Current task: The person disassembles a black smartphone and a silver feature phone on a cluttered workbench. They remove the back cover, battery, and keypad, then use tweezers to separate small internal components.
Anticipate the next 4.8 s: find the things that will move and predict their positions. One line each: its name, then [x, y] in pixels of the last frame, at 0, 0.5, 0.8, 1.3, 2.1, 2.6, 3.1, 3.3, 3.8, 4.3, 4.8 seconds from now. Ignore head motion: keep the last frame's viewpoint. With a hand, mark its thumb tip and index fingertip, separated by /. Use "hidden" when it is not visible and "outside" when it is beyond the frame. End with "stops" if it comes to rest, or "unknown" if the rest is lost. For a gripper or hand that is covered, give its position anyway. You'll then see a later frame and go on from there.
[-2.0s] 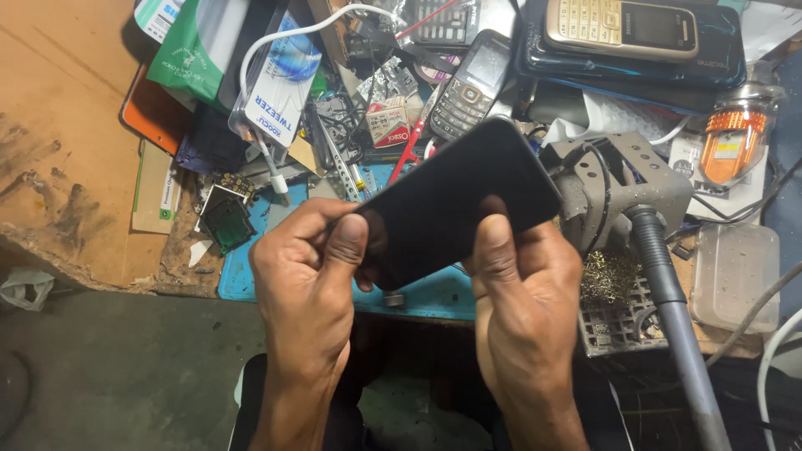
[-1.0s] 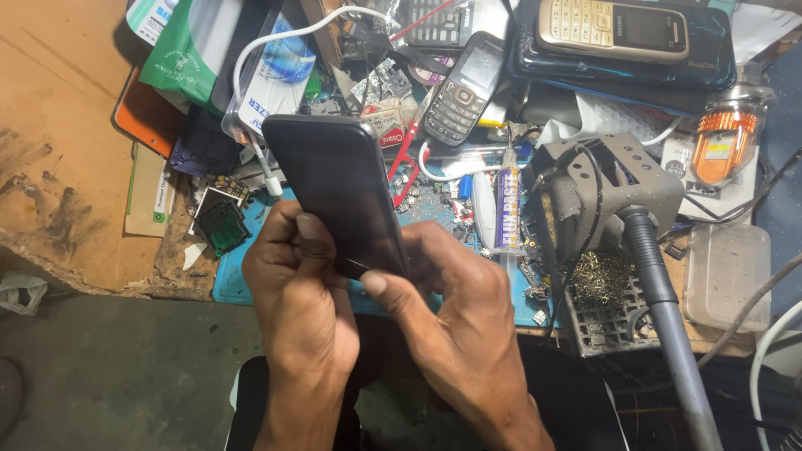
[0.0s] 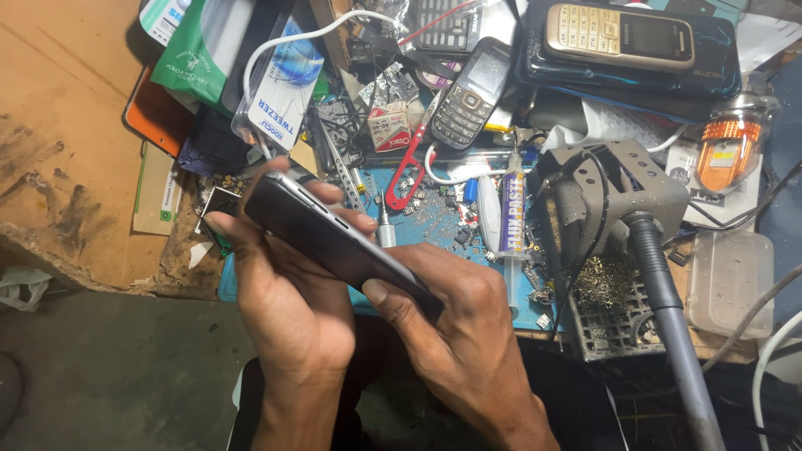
black smartphone: [341, 247] [344, 249] [362, 253] [376, 264] [382, 210] [377, 221] [391, 202] [391, 206] [360, 237] [355, 236] [355, 224]
left hand: [216, 232]/[285, 185] [217, 223]/[280, 207] [288, 235]/[309, 190] [304, 234]/[326, 237] [331, 207]/[331, 178] [304, 217]/[327, 204] [314, 241]/[343, 213] [348, 246]/[363, 234] [317, 227]/[326, 217] [309, 221]/[324, 240] [320, 228]/[342, 236]
right hand: [372, 288]/[373, 269] [373, 282]/[364, 247] [387, 279]/[380, 244] [393, 274]/[396, 252] [442, 249]/[438, 239] [404, 260]/[400, 245] [420, 237]/[414, 219] [415, 244]/[406, 223] [379, 302]/[381, 234] [381, 289]/[372, 240] [424, 236]/[379, 230]

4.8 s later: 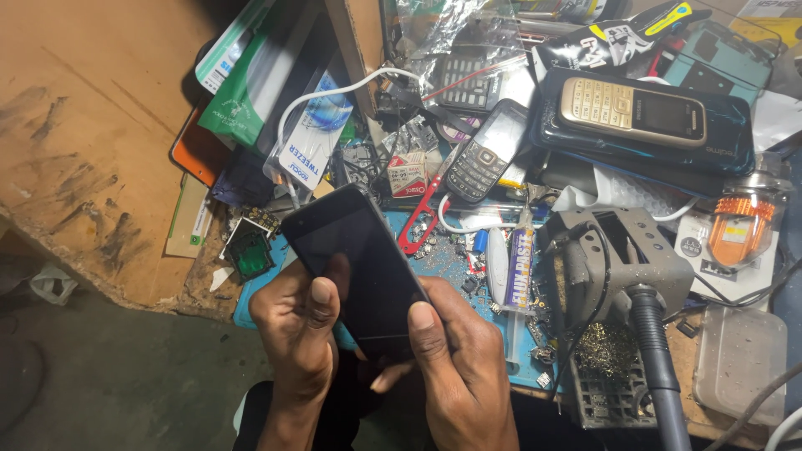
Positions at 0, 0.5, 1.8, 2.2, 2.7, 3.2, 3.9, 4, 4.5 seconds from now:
black smartphone: [358, 272] [358, 301] [371, 290] [368, 289] [371, 285] [367, 278] [387, 248] [398, 242] [421, 231]
left hand: [326, 273]/[348, 276] [294, 258]/[308, 245] [332, 267]/[324, 239] [326, 263]/[323, 239] [316, 262]/[319, 233] [308, 275]/[303, 224] [391, 290]/[380, 275] [393, 284]/[383, 264] [397, 282]/[368, 235]
right hand: [418, 296]/[380, 279] [381, 322]/[373, 311] [380, 340]/[390, 291] [424, 310]/[401, 288] [400, 329]/[406, 273] [399, 328]/[410, 282] [450, 305]/[439, 281] [451, 306]/[443, 282] [431, 305]/[437, 264]

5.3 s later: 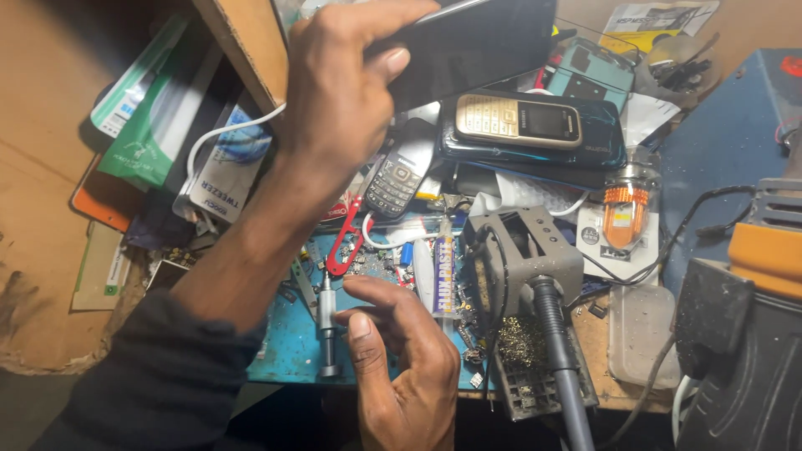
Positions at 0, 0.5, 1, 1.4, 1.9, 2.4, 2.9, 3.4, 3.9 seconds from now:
black smartphone: [466, 48] [535, 47] [538, 55] [530, 63] [531, 65] [515, 75] stops
small dark keypad phone: [401, 169] [401, 169] [401, 169] [401, 169] [401, 169] [401, 169] [406, 152] [378, 128] [357, 127]
left hand: [403, 53]/[429, 6] [481, 33]/[473, 16] [495, 43]/[495, 7] [484, 60]/[481, 21] [490, 60]/[482, 19] [447, 134]/[441, 107] [425, 174]/[392, 137] [375, 156]/[366, 129] [348, 125]/[367, 140]

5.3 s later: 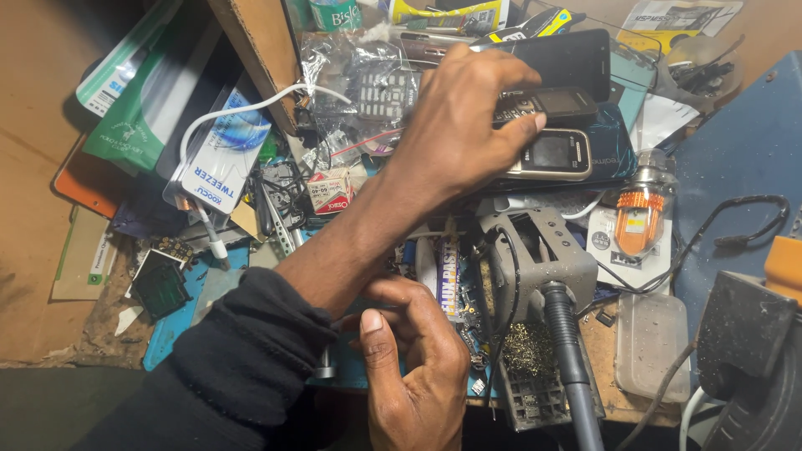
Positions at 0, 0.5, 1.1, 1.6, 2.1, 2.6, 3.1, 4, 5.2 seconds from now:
black feature phone with white back: [391, 94] [391, 94] [391, 94] [428, 95] [435, 89] [417, 92] [409, 92] [363, 90] [371, 278]
clear plastic zip bag: [357, 88] [344, 64] [337, 50] [316, 47] [301, 38] [289, 70] [292, 91] [298, 138] [456, 85]
left hand: [533, 121]/[526, 78] [391, 120]/[389, 57] [407, 135]/[398, 78] [401, 109]/[400, 56] [398, 93]/[410, 34] [396, 120]/[387, 61] [380, 71]/[375, 56] [350, 71]/[352, 44] [472, 134]/[506, 56]
right hand: [373, 316]/[366, 289] [369, 315]/[356, 289] [376, 312]/[364, 290] [375, 313]/[362, 291] [372, 316]/[359, 293] [373, 316]/[361, 293] [363, 302]/[446, 221] [359, 308]/[428, 217] [425, 293]/[429, 277]

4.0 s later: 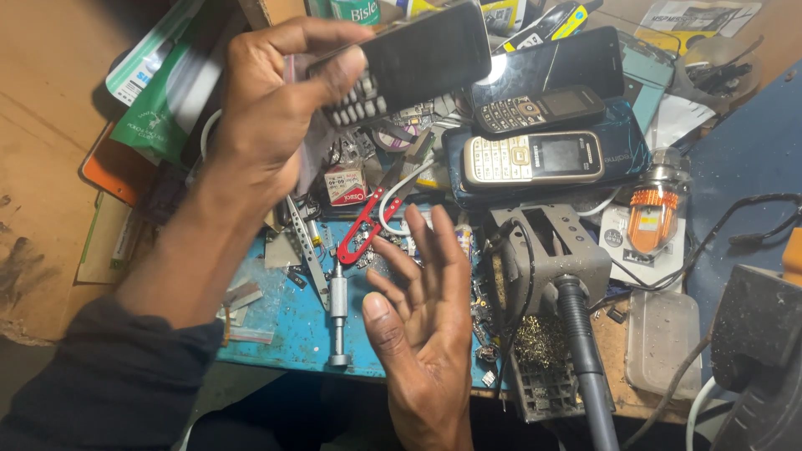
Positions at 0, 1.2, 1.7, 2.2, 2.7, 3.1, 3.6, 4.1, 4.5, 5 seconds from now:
black feature phone with white back: [401, 65] [390, 261] [384, 272] [371, 281] [249, 318] [245, 312] [296, 332] [248, 307] [241, 306] [131, 311]
clear plastic zip bag: [313, 132] [469, 80] [443, 108] [422, 119] stops
left hand: [365, 65]/[367, 39] [483, 129]/[518, 52] [404, 173]/[419, 133] [269, 169]/[306, 152] [191, 275]/[241, 209] [218, 284]/[226, 254] [293, 307]/[315, 303] [253, 278]/[280, 272] [242, 280]/[279, 263] [157, 284]/[141, 217]
right hand: [373, 297]/[440, 210] [436, 285]/[440, 270] [428, 284]/[430, 269] [413, 301]/[425, 280] [308, 348]/[345, 286] [339, 330]/[375, 279] [392, 294]/[410, 265] [361, 311]/[357, 286] [307, 343]/[319, 305] [387, 315]/[378, 296]

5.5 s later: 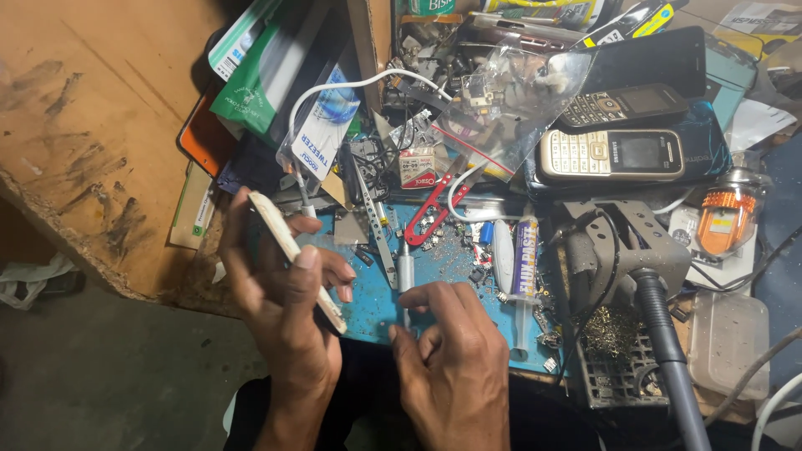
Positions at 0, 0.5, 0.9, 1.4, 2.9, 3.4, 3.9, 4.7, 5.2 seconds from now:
black feature phone with white back: [296, 261] [319, 264] [321, 261] [317, 262] [327, 254] [335, 259] [336, 263] [347, 253] [353, 252]
metal tweezers: [375, 225] [375, 225] [375, 225] [375, 225] hidden [459, 255] [413, 301] [445, 287] [440, 282]
left hand: [309, 253]/[243, 194] [347, 261]/[272, 197] [348, 260]/[277, 194] [334, 260]/[269, 195] [367, 247]/[274, 189] [376, 253]/[294, 187] [376, 253]/[290, 194] [350, 245]/[317, 166] [332, 230]/[325, 165]
right hand: [399, 334]/[408, 303] [414, 275]/[424, 232] [421, 267]/[422, 255] [421, 264]/[423, 250] [397, 273]/[412, 214] [454, 302]/[470, 274] [397, 329]/[407, 313] [437, 306]/[426, 292] [433, 295]/[434, 282]

